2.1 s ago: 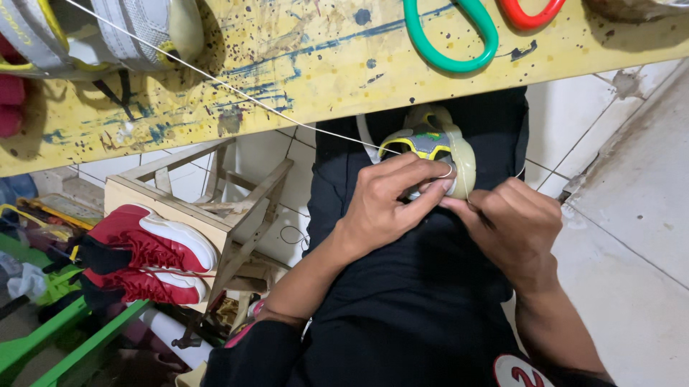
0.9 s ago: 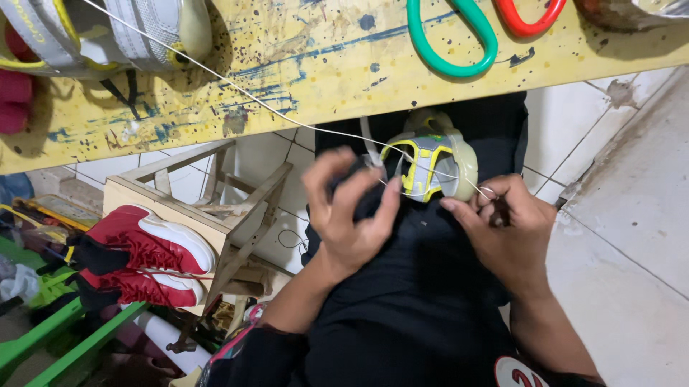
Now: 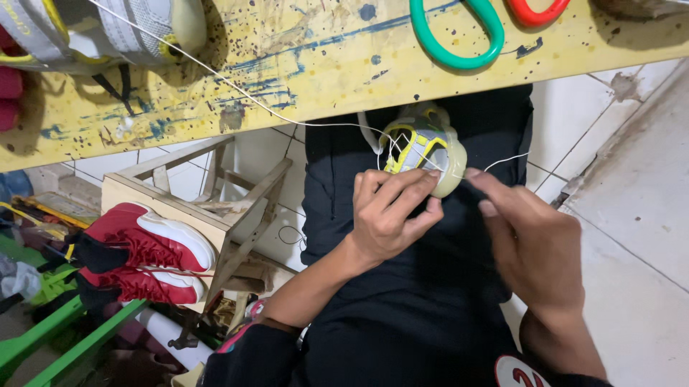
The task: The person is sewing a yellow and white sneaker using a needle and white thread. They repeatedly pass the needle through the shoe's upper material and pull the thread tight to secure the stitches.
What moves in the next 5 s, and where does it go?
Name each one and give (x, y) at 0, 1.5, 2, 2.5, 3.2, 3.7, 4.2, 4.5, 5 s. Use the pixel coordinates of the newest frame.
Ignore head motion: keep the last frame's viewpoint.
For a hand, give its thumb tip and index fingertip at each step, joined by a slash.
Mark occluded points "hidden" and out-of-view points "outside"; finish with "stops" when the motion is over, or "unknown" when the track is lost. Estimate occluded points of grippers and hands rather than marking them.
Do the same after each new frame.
yellow and white sneaker: (428, 153) (424, 153) (429, 151) (432, 150) (433, 150) (428, 147) (431, 146) (432, 146) (445, 144)
sewing awl with dark handle: hidden (504, 221) (505, 225) (512, 225) (523, 209) (516, 200) (517, 197) (517, 195) (533, 191)
left hand: (431, 188)/(435, 176) (425, 186)/(432, 175) (431, 185)/(440, 178) (441, 185)/(449, 177) (456, 189)/(458, 185) (452, 188)/(455, 184) (453, 188)/(456, 185) (456, 189)/(460, 182) (453, 175)/(466, 169)
right hand: (487, 201)/(472, 173) (467, 191)/(459, 185) (475, 198)/(463, 188) (485, 200)/(475, 188) (493, 196)/(488, 192) (485, 188)/(468, 171) (483, 185)/(470, 171) (479, 178)/(473, 170) (506, 183)/(513, 178)

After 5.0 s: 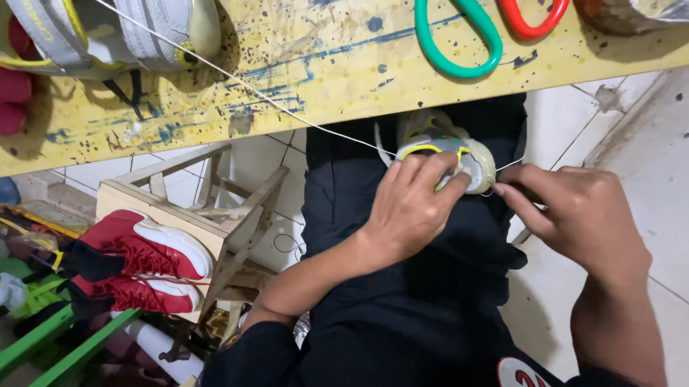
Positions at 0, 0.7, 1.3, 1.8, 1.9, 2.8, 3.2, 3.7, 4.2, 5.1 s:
sewing awl with dark handle: (530, 193) (527, 196) (512, 198) (513, 200) (513, 201) (515, 204) (519, 205) hidden hidden (529, 212)
left hand: (455, 178)/(467, 173) (464, 186)/(470, 178) (463, 179)/(468, 178) (453, 198)/(473, 187) (455, 196)/(475, 186) (460, 196)/(466, 185) (456, 201)/(472, 190) (467, 196)/(473, 185) (479, 195)/(479, 182) (457, 169)/(475, 163)
right hand: (504, 186)/(510, 182) (495, 189)/(508, 155) (490, 183)/(492, 185) (501, 182)/(504, 187) (499, 185)/(503, 188) (501, 189)/(473, 174) (496, 189)/(472, 173) (498, 182)/(501, 190) (513, 175)/(506, 191) (534, 178)/(529, 185)

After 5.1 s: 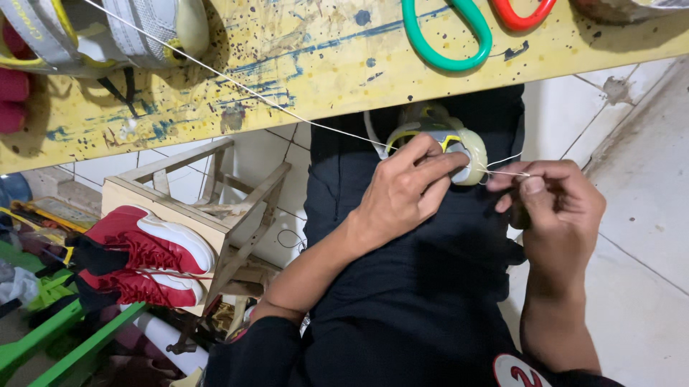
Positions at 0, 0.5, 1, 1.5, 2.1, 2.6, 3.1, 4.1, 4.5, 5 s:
yellow and white sneaker: (441, 142) (446, 138) (451, 130) (447, 133) (438, 134) (437, 127) (446, 126) (457, 125) (448, 129) (420, 141)
sewing awl with dark handle: (521, 206) (549, 196) hidden hidden hidden hidden hidden hidden (499, 172) (485, 187)
white thread: (355, 137) (349, 134) (352, 124) (350, 136) (364, 140) (348, 130) (353, 120) (361, 119) (355, 124) (349, 130)
left hand: (448, 164)/(465, 157) (479, 172)/(461, 141) (462, 143)/(454, 135) (442, 144)/(452, 139) (349, 156)/(355, 174) (437, 159)/(447, 138) (458, 137)/(461, 126) (467, 140)/(476, 131) (458, 152)/(464, 145) (423, 190)/(424, 184)
right hand: (526, 172)/(521, 180) (523, 193)/(522, 201) (477, 205)/(485, 156) (579, 173)/(583, 166) (453, 150)/(493, 173) (448, 159)/(451, 135) (451, 159)/(479, 146) (461, 159)/(492, 159) (456, 169)/(487, 167) (443, 178)/(461, 181)

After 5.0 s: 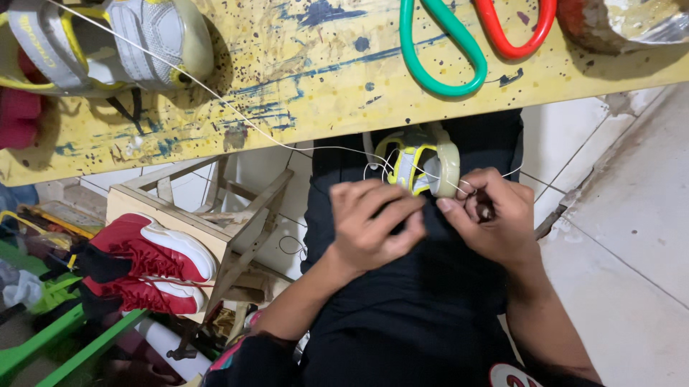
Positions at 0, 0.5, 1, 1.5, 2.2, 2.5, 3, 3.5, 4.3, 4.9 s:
yellow and white sneaker: (420, 160) (430, 162) (440, 163) (439, 163) (438, 162) (439, 163) (440, 162) (447, 160) stops
sewing awl with dark handle: (484, 207) (557, 196) (513, 254) (513, 244) (514, 242) (514, 242) (514, 242) (522, 238) (528, 219) (527, 215)
white thread: (350, 149) (352, 150) (361, 150) (361, 150) (361, 149) (360, 148) (361, 152) stops
left hand: (422, 211)/(423, 205) (441, 198)/(438, 189) (449, 198)/(445, 186) (450, 197)/(446, 186) (450, 196)/(446, 184) (449, 194)/(445, 185) (452, 197)/(450, 184) (462, 184)/(460, 188) (464, 185)/(468, 190) (465, 184)/(470, 189)
right hand: (443, 197)/(460, 201) (526, 174)/(547, 151) (490, 223)/(477, 200) (488, 207)/(478, 196) (487, 206)/(476, 197) (486, 205)/(477, 201) (486, 207)/(481, 200) (502, 213)/(488, 200) (499, 199)/(481, 181) (490, 191)/(481, 182)

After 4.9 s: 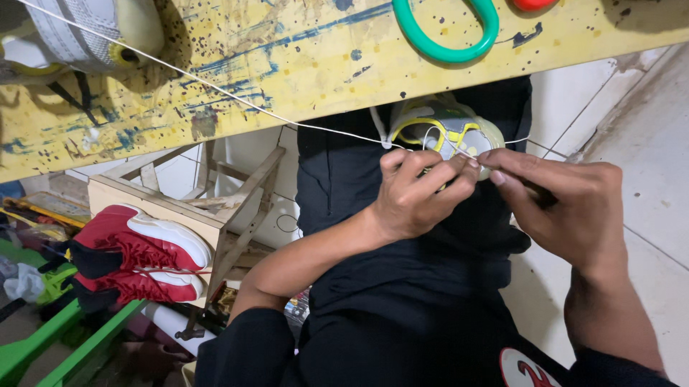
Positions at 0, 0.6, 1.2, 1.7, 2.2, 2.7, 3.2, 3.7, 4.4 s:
yellow and white sneaker: (447, 135) (447, 138) (449, 138) (452, 137) (457, 137) (462, 135) (455, 137) (446, 129) (442, 130)
sewing awl with dark handle: (538, 195) (541, 194) hidden hidden hidden (562, 200) (537, 204) hidden hidden
white thread: (350, 135) (348, 142) (352, 150) (353, 143) (354, 138) (353, 134) (348, 135) (341, 124) (338, 125)
left hand: (468, 163)/(473, 167) (467, 173)/(482, 170) (474, 173)/(483, 176) (474, 183)/(485, 174) (491, 179)/(490, 159) (493, 178)/(492, 161) (508, 181)/(478, 166) (492, 163)/(455, 156) (438, 147)/(449, 147)
right hand: (497, 169)/(485, 159) (505, 192)/(515, 174) (508, 177)/(522, 192) (507, 165)/(516, 186) (524, 154)/(518, 179) (588, 180)/(584, 183) (547, 186)/(542, 187) (505, 200)/(512, 159) (603, 137)/(605, 118)

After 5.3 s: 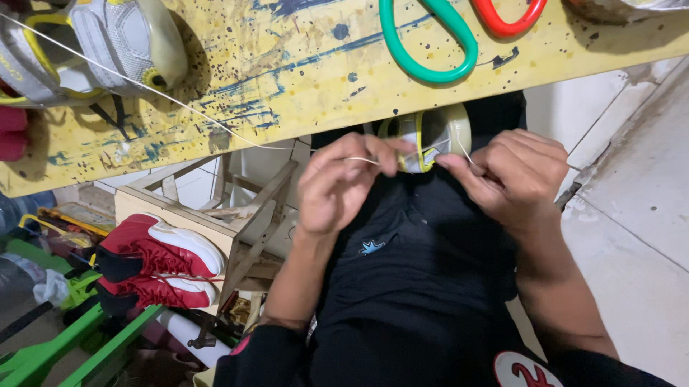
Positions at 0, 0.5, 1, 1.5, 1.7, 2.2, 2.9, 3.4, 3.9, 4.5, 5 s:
yellow and white sneaker: (431, 138) (453, 132) (459, 129) (467, 131) (470, 131) (472, 131) (419, 154) (432, 163) (445, 155) stops
sewing awl with dark handle: hidden hidden hidden hidden hidden hidden hidden (488, 217) (552, 185) (550, 224) (532, 224)
white thread: (355, 159) (344, 134) (349, 131) (353, 132) (353, 131) (353, 127) (328, 152) (341, 145) (358, 143) (363, 149) (363, 148)
left hand: (358, 168)/(363, 179) (457, 143)/(456, 135) (463, 139)/(464, 128) (476, 145)/(475, 136) (478, 144)/(477, 135) (477, 142)/(480, 137) (434, 170)/(417, 181) (391, 186)/(371, 189) (462, 188)/(455, 172) (468, 186)/(459, 174) (468, 185)/(457, 174)
right hand: (436, 153)/(489, 178) (451, 155)/(496, 134) (456, 159)/(494, 156) (463, 162)/(502, 168) (467, 164)/(506, 166) (467, 160)/(511, 166) (419, 205)/(445, 213) (435, 204)/(467, 222) (520, 168)/(546, 162) (529, 190)/(518, 179) (501, 189)/(490, 181)

